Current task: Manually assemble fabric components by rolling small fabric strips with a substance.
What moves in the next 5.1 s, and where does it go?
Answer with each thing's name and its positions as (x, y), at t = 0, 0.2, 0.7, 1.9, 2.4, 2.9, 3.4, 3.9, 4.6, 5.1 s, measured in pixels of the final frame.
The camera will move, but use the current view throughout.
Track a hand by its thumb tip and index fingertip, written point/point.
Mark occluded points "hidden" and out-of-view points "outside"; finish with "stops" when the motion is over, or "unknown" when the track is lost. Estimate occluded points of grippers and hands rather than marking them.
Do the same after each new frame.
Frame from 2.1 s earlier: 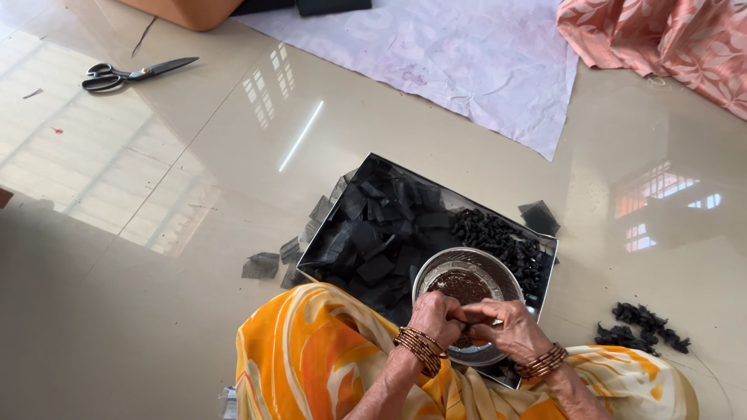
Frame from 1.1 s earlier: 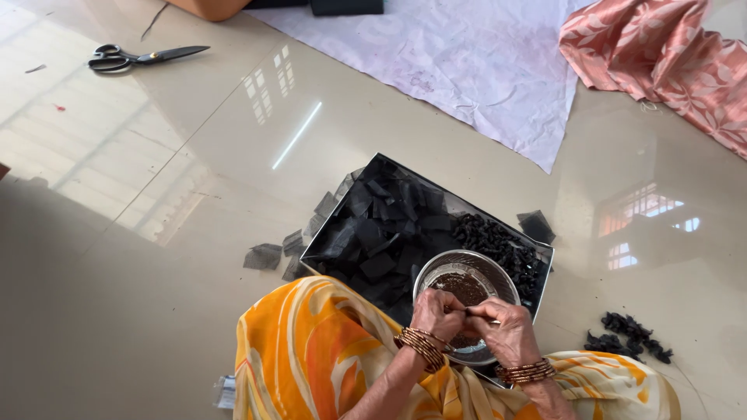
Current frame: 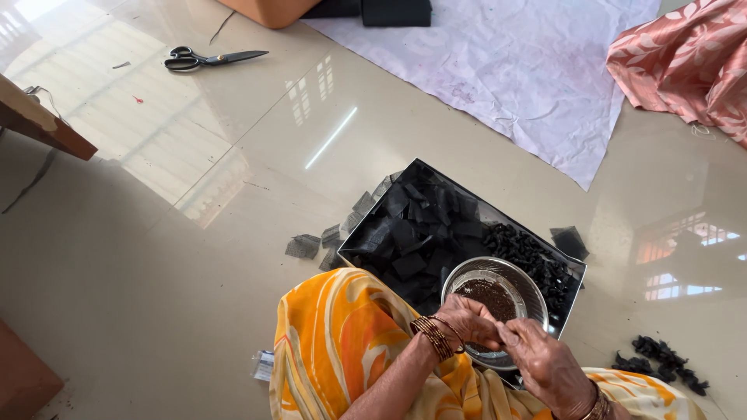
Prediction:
small black fabric piece: (500, 330) (503, 332) (503, 359) (492, 361) (520, 368) (506, 361) (507, 366) (501, 369) (490, 364) (493, 362)
left hand: (495, 331)/(491, 327) (498, 333)/(495, 329) (501, 361)/(502, 360) (483, 363)/(486, 361) (512, 380)/(519, 369) (502, 366)/(501, 366) (485, 370)/(495, 368) (498, 373)/(498, 377) (486, 361)/(485, 360) (484, 362)/(490, 362)
right hand: (519, 356)/(498, 320) (529, 363)/(507, 327) (504, 363)/(506, 368) (512, 392)/(506, 370) (521, 368)/(524, 376) (522, 384)/(510, 353) (507, 371)/(510, 381) (513, 403)/(504, 371) (496, 363)/(497, 375) (495, 361)/(493, 373)

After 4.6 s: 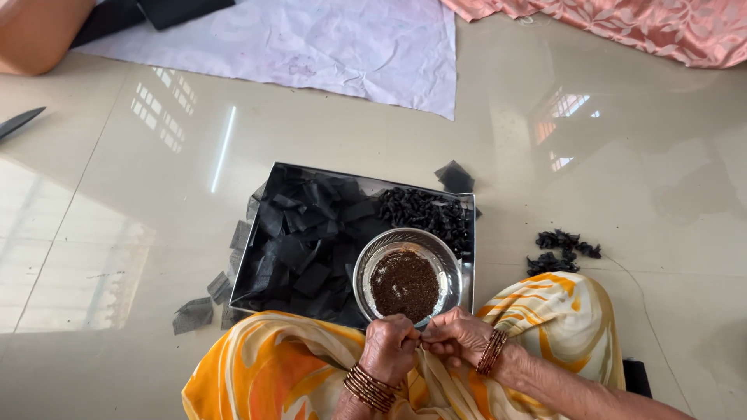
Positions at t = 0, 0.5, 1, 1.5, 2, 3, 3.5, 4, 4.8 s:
small black fabric piece: hidden hidden hidden hidden (337, 242) (324, 251) (326, 269) (326, 263) (377, 283)
left hand: (415, 338)/(412, 339) (413, 340)/(417, 340) (324, 269)/(322, 264) (334, 223)/(330, 199) (336, 241)/(335, 235) (307, 255)/(291, 240) (312, 263)/(313, 262) (305, 261)/(305, 261) (362, 278)/(369, 278)
right hand: (426, 334)/(432, 343) (426, 330)/(429, 341) (473, 243)/(485, 245) (472, 244)/(476, 241) (413, 283)/(418, 280) (331, 259)/(329, 259) (334, 269)/(336, 271) (341, 231)/(343, 221) (410, 328)/(386, 315)

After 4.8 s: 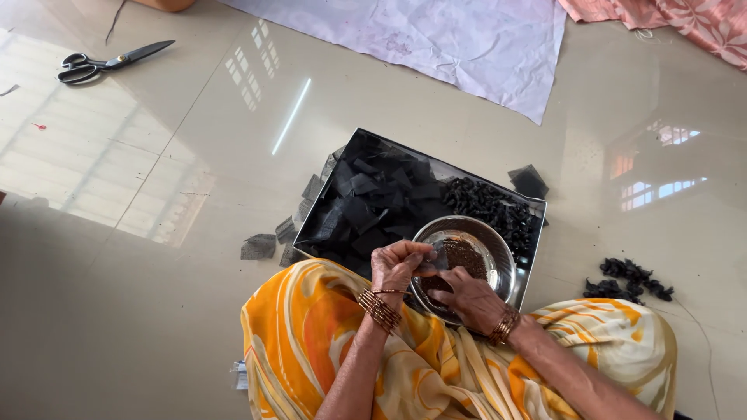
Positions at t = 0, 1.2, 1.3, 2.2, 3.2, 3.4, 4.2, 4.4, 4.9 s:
small black fabric piece: (435, 257) (447, 272) (449, 275) (456, 276) (462, 288) (462, 290) (469, 283) (465, 288) (472, 289)
left hand: (422, 249)/(430, 250) (444, 268)/(445, 263) (445, 270)/(446, 265) (447, 273)/(447, 268) (454, 280)/(452, 282) (453, 278)/(452, 278) (449, 278)/(454, 271) (455, 287)/(459, 278) (458, 293)/(464, 284)
right hand: (453, 309)/(432, 291) (462, 270)/(451, 263) (461, 275)/(452, 268) (466, 275)/(466, 273) (472, 285)/(471, 284) (473, 286)/(469, 282) (489, 295)/(476, 276) (477, 293)/(469, 279) (475, 293)/(466, 276)

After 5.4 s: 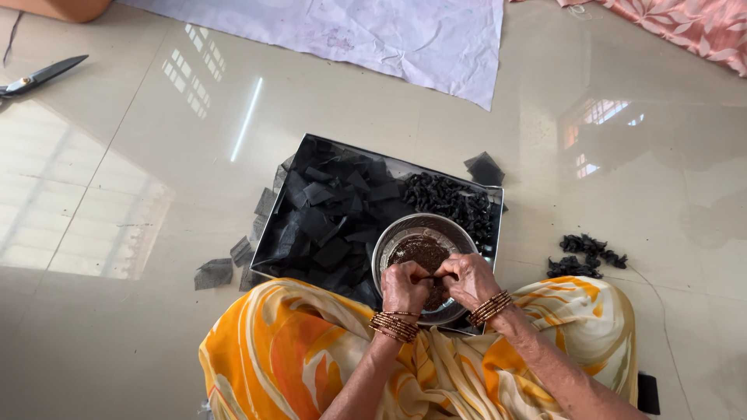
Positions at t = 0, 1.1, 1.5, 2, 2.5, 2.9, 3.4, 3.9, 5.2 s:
small black fabric piece: (434, 278) (431, 282) (438, 272) (441, 283) (446, 288) (457, 290) (449, 287) (455, 309) (454, 317)
left hand: (429, 281)/(426, 276) (423, 273)/(423, 277) (427, 270)/(429, 268) (436, 278)/(436, 278) (440, 284)/(442, 284) (446, 290)/(447, 288) (445, 286)/(440, 286) (454, 313)/(451, 311) (450, 326)/(450, 323)
right hand: (445, 282)/(440, 273) (442, 283)/(447, 283) (440, 271)/(443, 265) (448, 279)/(445, 274) (470, 304)/(447, 282) (455, 285)/(458, 284) (456, 289)/(444, 275) (477, 304)/(478, 309) (482, 340)/(463, 317)

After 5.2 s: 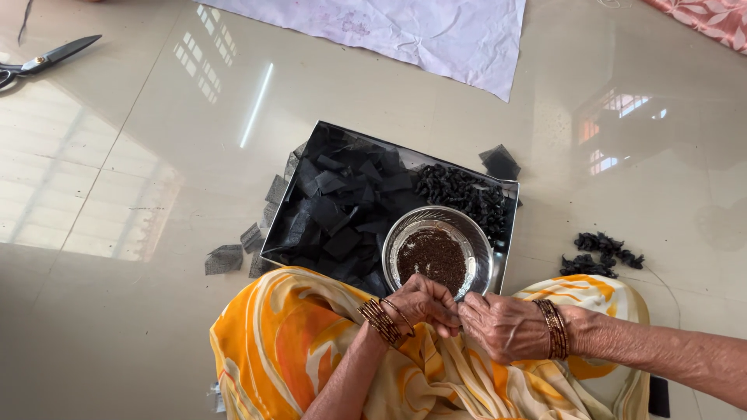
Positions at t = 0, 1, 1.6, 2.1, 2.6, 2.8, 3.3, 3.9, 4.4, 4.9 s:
small black fabric piece: (459, 310) (460, 298) (456, 292) (460, 299) (463, 298) (458, 294) (463, 308) (458, 298) (460, 312) (456, 281)
left hand: (455, 319)/(454, 316) (456, 299)/(453, 302) (450, 291)/(451, 297) (457, 297)/(454, 301) (459, 297)/(460, 300) (448, 290)/(451, 298) (456, 306)/(453, 308) (446, 297)/(453, 300) (454, 312)/(455, 310) (445, 295)/(452, 289)
right hand: (487, 334)/(467, 310) (486, 310)/(464, 285) (463, 291)/(469, 307) (482, 309)/(463, 282) (467, 297)/(475, 308) (462, 292)/(473, 309) (489, 316)/(467, 299) (463, 298)/(471, 313) (487, 325)/(462, 299) (461, 277)/(467, 290)

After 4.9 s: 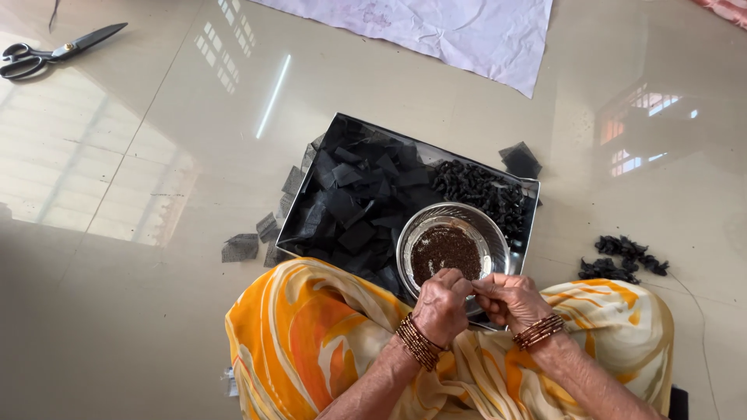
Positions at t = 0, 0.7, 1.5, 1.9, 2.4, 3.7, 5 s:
small black fabric piece: hidden hidden (415, 238) (427, 258) (425, 266) (447, 270) (426, 267)
left hand: (461, 300)/(468, 295) (346, 182)/(342, 148) (412, 241)/(403, 226) (431, 275)/(424, 249) (448, 279)/(450, 271) (435, 273)/(436, 265) (415, 277)/(411, 254)
right hand: (478, 283)/(484, 296) (506, 192)/(521, 207) (444, 229)/(428, 237) (442, 250)/(440, 260) (440, 261)/(432, 262) (455, 261)/(453, 271) (443, 257)/(439, 255)

